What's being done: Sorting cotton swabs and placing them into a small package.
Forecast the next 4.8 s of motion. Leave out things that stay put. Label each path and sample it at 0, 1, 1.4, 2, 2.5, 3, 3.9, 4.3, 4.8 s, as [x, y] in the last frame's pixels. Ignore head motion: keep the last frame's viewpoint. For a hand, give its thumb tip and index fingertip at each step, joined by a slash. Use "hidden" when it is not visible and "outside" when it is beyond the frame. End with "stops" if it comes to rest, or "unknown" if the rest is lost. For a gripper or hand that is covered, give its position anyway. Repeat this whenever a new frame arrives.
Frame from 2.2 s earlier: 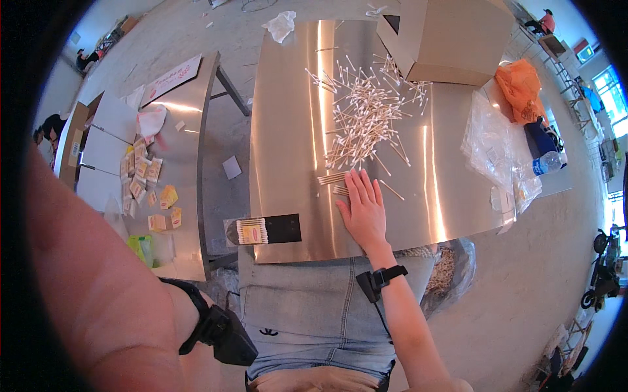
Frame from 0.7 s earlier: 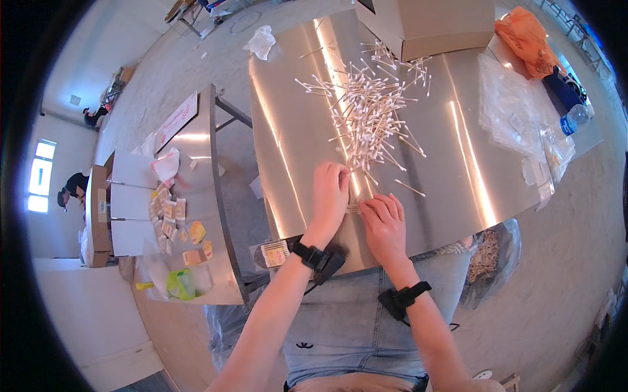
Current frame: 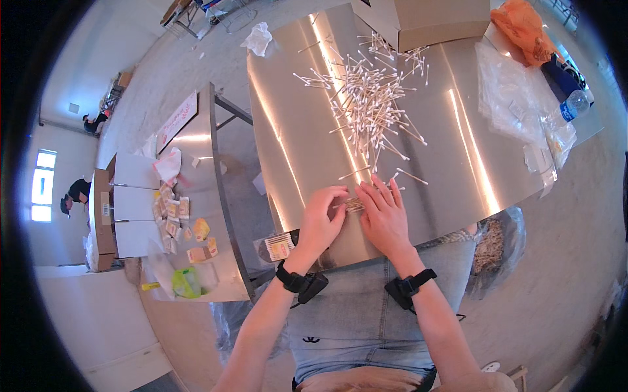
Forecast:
small bunch of cotton swabs: [352, 204] [351, 201] [352, 204] [367, 197] [376, 189] [360, 210] [365, 210] [360, 195] [359, 201]
left hand: [344, 208]/[346, 197] [307, 198]/[308, 194] [349, 212]/[350, 194] [344, 203]/[347, 197] [340, 220]/[342, 214] [359, 222]/[354, 199] [390, 228]/[362, 189] [384, 210]/[350, 172] [390, 251]/[361, 210]
right hand: [367, 210]/[360, 188] [369, 205]/[364, 193] [363, 209]/[359, 187] [394, 198]/[390, 190] [402, 191]/[399, 184] [378, 213]/[368, 199] [402, 205]/[399, 186] stops

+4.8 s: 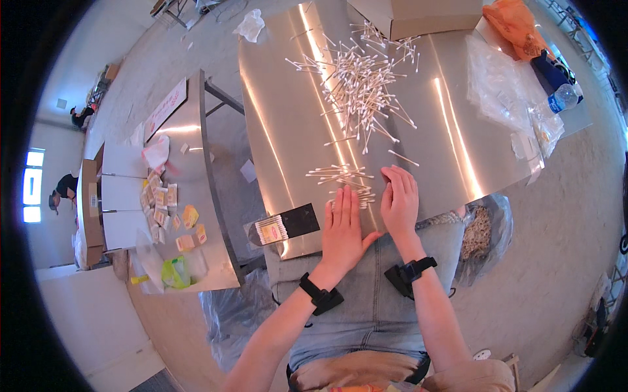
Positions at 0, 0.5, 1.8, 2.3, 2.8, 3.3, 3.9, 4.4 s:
small bunch of cotton swabs: [349, 184] [353, 180] [354, 189] [355, 190] [353, 164] hidden hidden [353, 199]
left hand: [381, 234]/[351, 193] [362, 194]/[330, 155] [308, 185]/[307, 181] [340, 189]/[343, 182] [380, 183]/[349, 144] unknown
right hand: [389, 187]/[386, 170] [390, 188]/[387, 171] [363, 197]/[360, 184] [382, 182]/[386, 163] [389, 179]/[392, 164] [391, 177]/[392, 164] [390, 176]/[391, 166] [387, 180]/[383, 170]

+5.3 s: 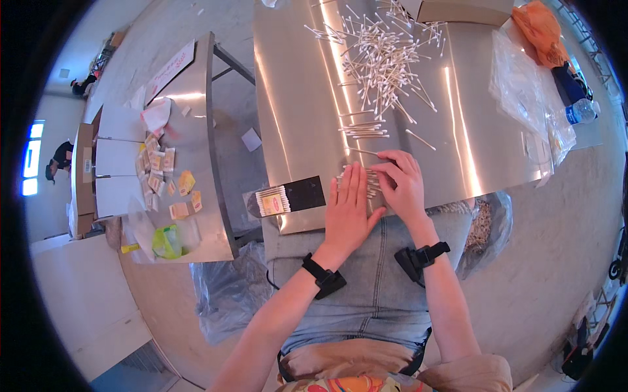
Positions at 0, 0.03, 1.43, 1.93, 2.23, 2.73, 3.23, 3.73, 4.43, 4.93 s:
left hand: [384, 209]/[360, 169] [384, 209]/[360, 169] [309, 169]/[313, 145] [314, 170]/[322, 147] [320, 174]/[324, 150] [384, 226]/[368, 188] [388, 233]/[370, 199] [392, 233]/[370, 188] [349, 206]/[328, 155] [322, 177]/[311, 155]
right hand: [381, 174]/[378, 166] [381, 173]/[379, 166] [403, 160]/[397, 139] [400, 164]/[390, 143] [391, 170]/[385, 148] [359, 176]/[360, 174] [355, 177]/[356, 175] [377, 160]/[380, 155] [497, 226]/[497, 214] [402, 161]/[390, 143]

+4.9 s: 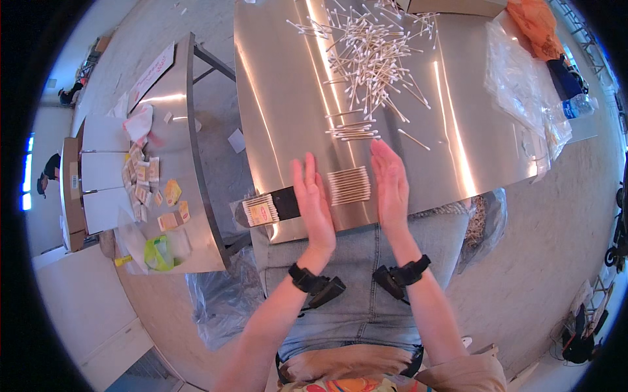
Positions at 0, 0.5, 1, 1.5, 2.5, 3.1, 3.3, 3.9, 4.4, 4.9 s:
left hand: [310, 183]/[297, 159] [313, 172]/[305, 149] [375, 210]/[347, 163] unknown
right hand: [394, 163]/[381, 143] [381, 159]/[364, 143] [379, 181]/[375, 186] [375, 182]/[374, 186] [381, 176]/[374, 178] [382, 175]/[373, 174] [380, 175]/[372, 175] [379, 174]/[371, 171] [380, 173]/[370, 166] [353, 157]/[350, 127]

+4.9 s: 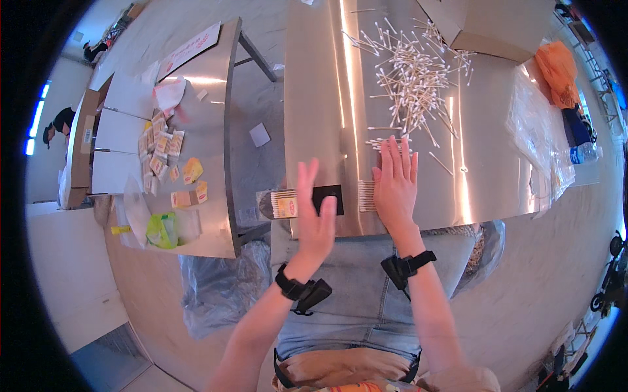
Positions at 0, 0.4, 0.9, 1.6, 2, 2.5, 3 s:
small bunch of cotton swabs: [377, 195] [349, 197] [336, 202] [305, 204] [289, 205] stops
small clear swab package with yellow label: [281, 204] [281, 204] [281, 204] [297, 208] [288, 207] stops
left hand: [344, 201]/[313, 163] [297, 203]/[291, 180] [278, 192]/[274, 172] [287, 176]/[289, 191] [261, 180]/[270, 196] [256, 182]/[255, 176] [377, 228]/[372, 222]
right hand: [383, 170]/[385, 142] [353, 176]/[349, 145] [336, 182]/[329, 153] [303, 182]/[298, 156] [340, 176]/[336, 158] [445, 169]/[459, 153] [571, 146]/[591, 159]

